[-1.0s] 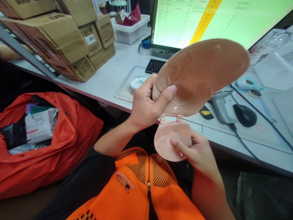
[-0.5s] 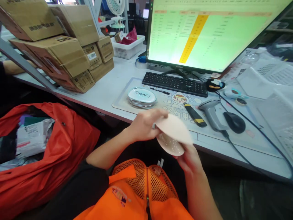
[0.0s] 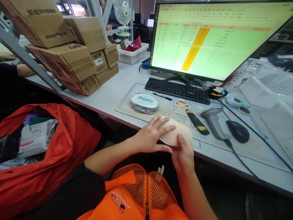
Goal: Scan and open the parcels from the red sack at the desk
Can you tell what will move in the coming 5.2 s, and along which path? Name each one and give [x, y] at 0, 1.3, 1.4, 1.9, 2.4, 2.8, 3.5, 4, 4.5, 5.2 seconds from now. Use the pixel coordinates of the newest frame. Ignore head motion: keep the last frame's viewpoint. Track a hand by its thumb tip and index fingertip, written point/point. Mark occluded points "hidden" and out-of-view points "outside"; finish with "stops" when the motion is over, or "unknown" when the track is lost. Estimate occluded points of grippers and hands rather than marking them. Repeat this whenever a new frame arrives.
oval 'beauty' zip pouch: [145, 103] [157, 111] [158, 114] [154, 110] [154, 117] [174, 146] [161, 175] [152, 175] [158, 174] [160, 164]
left hand: [172, 151]/[175, 125] [151, 103]/[150, 102] [151, 104]/[150, 101] [149, 107]/[143, 102] [151, 114]/[143, 108] [160, 137]/[152, 117] [156, 165]/[168, 143] [143, 145]/[144, 125] [145, 137]/[148, 125] [150, 138]/[153, 133]

